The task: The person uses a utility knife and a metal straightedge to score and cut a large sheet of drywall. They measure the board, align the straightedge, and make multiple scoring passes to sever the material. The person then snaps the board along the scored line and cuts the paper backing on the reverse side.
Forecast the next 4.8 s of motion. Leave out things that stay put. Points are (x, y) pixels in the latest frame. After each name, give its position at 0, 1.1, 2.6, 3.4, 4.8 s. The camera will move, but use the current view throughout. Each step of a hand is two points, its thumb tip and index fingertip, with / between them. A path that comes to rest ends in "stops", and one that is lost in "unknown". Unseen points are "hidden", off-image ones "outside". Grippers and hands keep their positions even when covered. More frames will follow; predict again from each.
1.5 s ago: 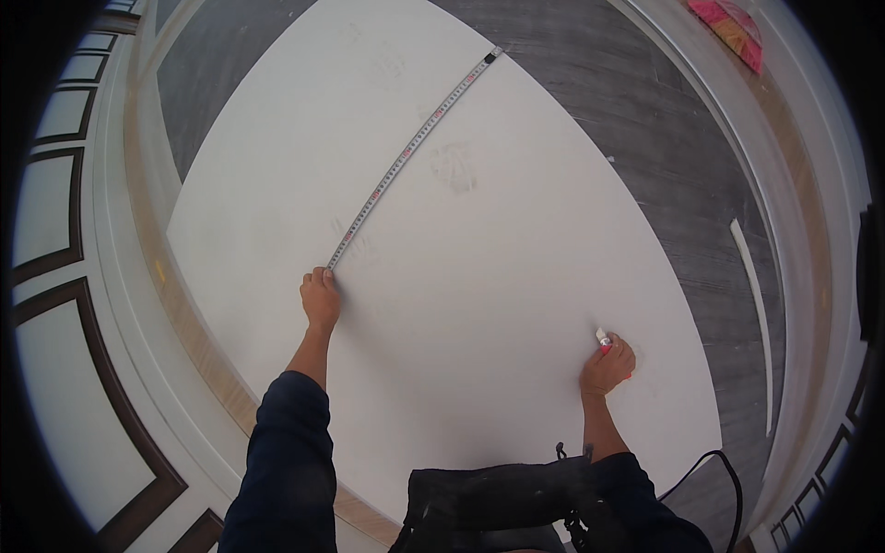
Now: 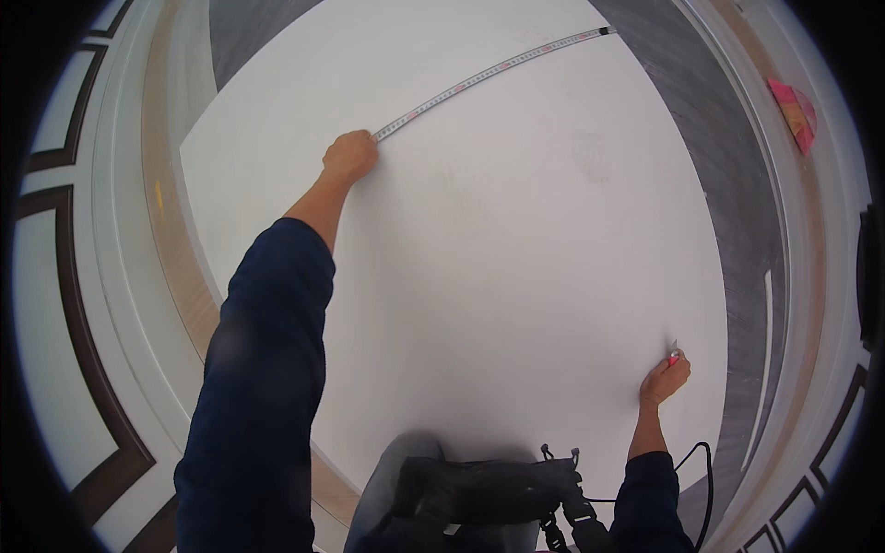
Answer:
blue tape measure: (362, 144) (374, 148) (372, 145) (377, 144) (372, 159)
pink utility knife: (673, 359) (605, 235) (465, 109) (469, 108) (495, 123)
left hand: (373, 136)/(367, 145) (381, 141)/(375, 146) (374, 148)/(375, 143) (381, 141)/(378, 141) (377, 155)/(374, 155)
right hand: (668, 360)/(677, 349) (599, 239)/(608, 226) (471, 123)/(479, 119) (475, 122)/(484, 118) (495, 137)/(502, 133)

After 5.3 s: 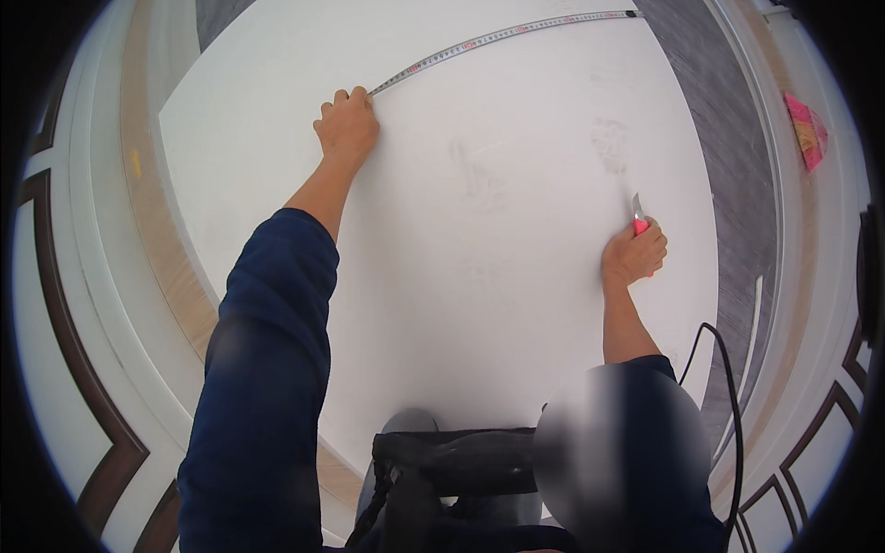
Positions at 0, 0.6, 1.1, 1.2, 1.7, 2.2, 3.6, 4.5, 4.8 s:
blue tape measure: (357, 105) (332, 110) (327, 119) (323, 120) (320, 119) (319, 117) (413, 108) (343, 357) (350, 355)
pink utility knife: (640, 225) (622, 236) (622, 241) (620, 243) (619, 241) (620, 240) (604, 241) (618, 235) (630, 231)
left hand: (366, 101)/(361, 102) (341, 104)/(337, 105) (339, 113)/(335, 114) (336, 115)/(331, 116) (331, 114)/(326, 115) (330, 111)/(325, 112) (449, 104)/(407, 73) (354, 347)/(325, 339) (364, 349)/(334, 338)
right hand: (636, 225)/(647, 221) (619, 235)/(633, 230) (618, 241)/(630, 234) (615, 244)/(628, 237) (615, 240)/(627, 233) (615, 239)/(628, 233) (603, 244)/(618, 233) (614, 238)/(627, 231) (622, 235)/(638, 225)

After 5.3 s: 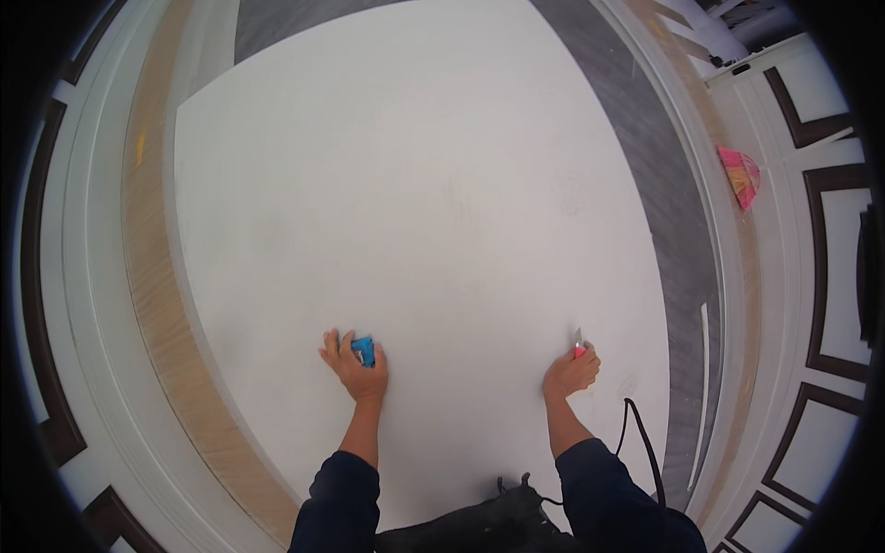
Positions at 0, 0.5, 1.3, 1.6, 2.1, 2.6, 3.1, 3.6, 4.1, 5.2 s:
blue tape measure: (364, 350) (383, 416) (398, 470) (393, 468) (451, 486) (558, 493) (634, 461) (645, 462) (648, 464) hidden
pink utility knife: (579, 351) (570, 347) (595, 393) (598, 433) (585, 435) (591, 433) (692, 445) (705, 435) (668, 511) outside
long metal straightedge: (718, 249) (718, 249) (718, 249) (718, 249) (718, 249) (718, 249) (718, 249) (706, 298) (685, 373) (674, 367)
left hand: (375, 346)/(352, 333) (386, 409)/(371, 400) (402, 454)/(376, 451) (394, 451)/(367, 449) (448, 471)/(426, 468) (544, 477)/(538, 473) (619, 448)/(619, 441) (626, 454)/(629, 447) (631, 451)/(635, 443) (475, 534)/(455, 532)
right hand: (577, 351)/(587, 344) (568, 347)/(580, 342) (590, 395)/(599, 385) (596, 434)/(606, 431) (583, 434)/(596, 431) (589, 437)/(593, 431) (689, 449)/(694, 444) (700, 438)/(707, 431) (666, 515)/(674, 507) outside

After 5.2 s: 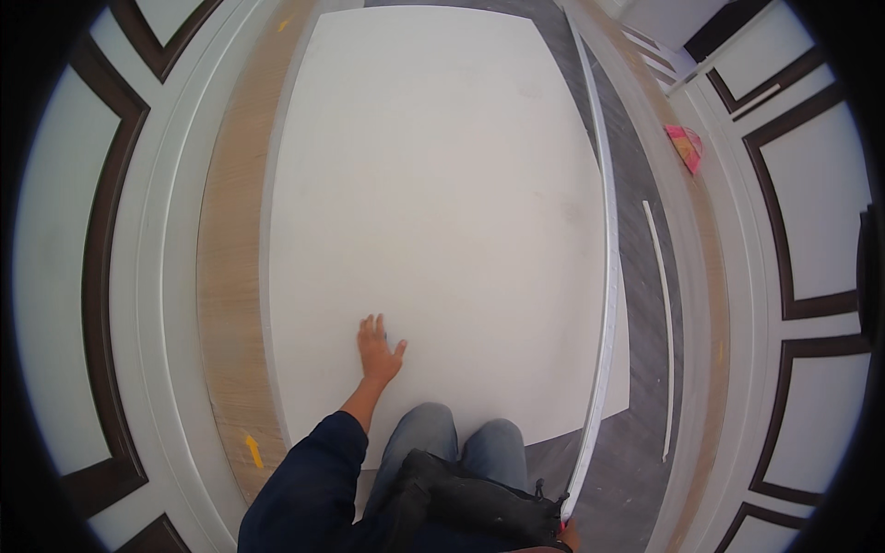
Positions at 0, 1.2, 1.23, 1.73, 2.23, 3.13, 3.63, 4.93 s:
pink utility knife: (564, 525) (509, 502) (507, 502) (500, 482) (497, 481) (503, 482) (504, 484) (499, 478)
long metal straightedge: (610, 228) (482, 242) (478, 243) (472, 246) (468, 231) (480, 248) (459, 258) (493, 323)
left hand: (400, 341)/(381, 319) (494, 334)/(492, 342) (492, 330)/(490, 338) (482, 307)/(467, 289) (485, 271)/(459, 241) (497, 258)/(467, 223) unknown
right hand: (549, 524)/(561, 517) (501, 509)/(513, 503) (502, 506)/(514, 501) (495, 483)/(504, 481) (491, 484)/(503, 476) (495, 488)/(507, 478) (496, 487)/(507, 477) (494, 481)/(505, 468)

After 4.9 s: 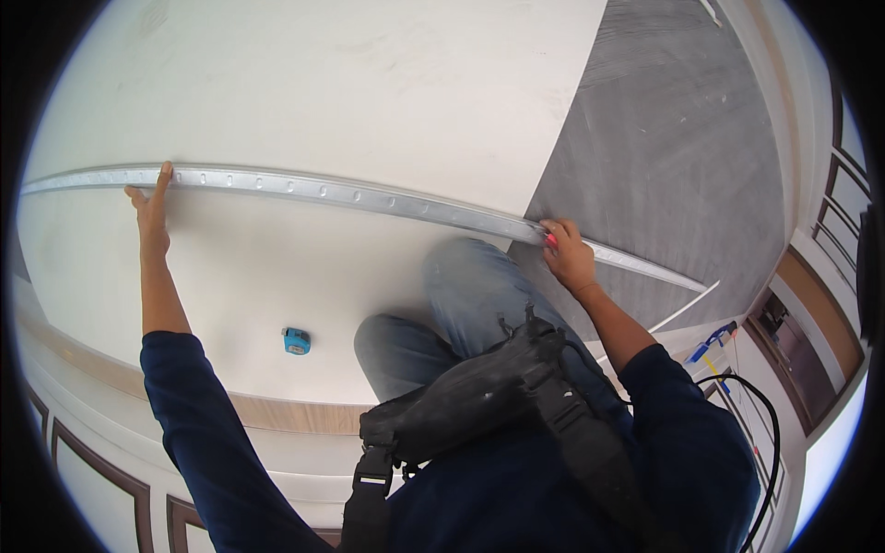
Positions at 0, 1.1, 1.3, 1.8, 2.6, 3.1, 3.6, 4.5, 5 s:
pink utility knife: (550, 241) (558, 219) (554, 176) outside outside stops
long metal straightedge: (283, 184) (216, 187) (171, 165) (146, 168) (138, 172) stops
left hand: (168, 165)/(129, 191) (167, 178)/(133, 197) (154, 165)/(126, 192) (134, 152)/(114, 191) (124, 156)/(108, 190) stops
right hand: (548, 247)/(545, 222) (557, 234)/(559, 206) (546, 171)/(544, 148) outside outside stops

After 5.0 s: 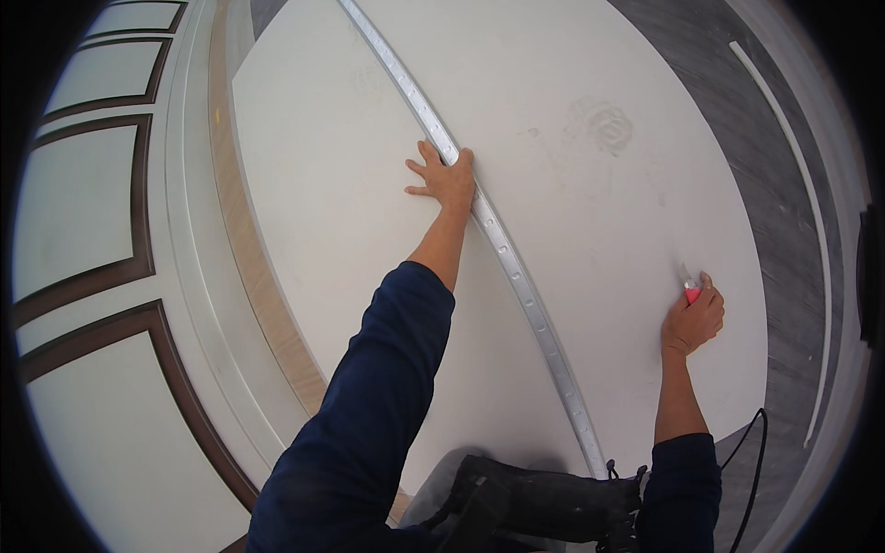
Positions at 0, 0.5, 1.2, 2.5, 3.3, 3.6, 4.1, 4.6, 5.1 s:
pink utility knife: (691, 293) (692, 293) (695, 299) hidden (698, 335) (692, 344) (672, 238) (559, 33) (571, 47)
long metal straightedge: (462, 177) (464, 179) (473, 181) (441, 207) (459, 193) (434, 150) (421, 125) (408, 104) (406, 96)
left hand: (469, 154)/(422, 144) (468, 154)/(423, 144) (468, 145)/(425, 129) (437, 147)/(407, 132) (481, 169)/(463, 133) (483, 179)/(464, 141) (492, 196)/(477, 160) (498, 209)/(487, 174) (492, 189)/(471, 154)
right hand: (692, 293)/(706, 273) (693, 293)/(706, 272) (694, 292)/(707, 275) (689, 291)/(703, 279) (700, 326)/(714, 311) (695, 334)/(709, 321) (665, 234)/(675, 217) (564, 34)/(557, 17) (577, 44)/(572, 27)

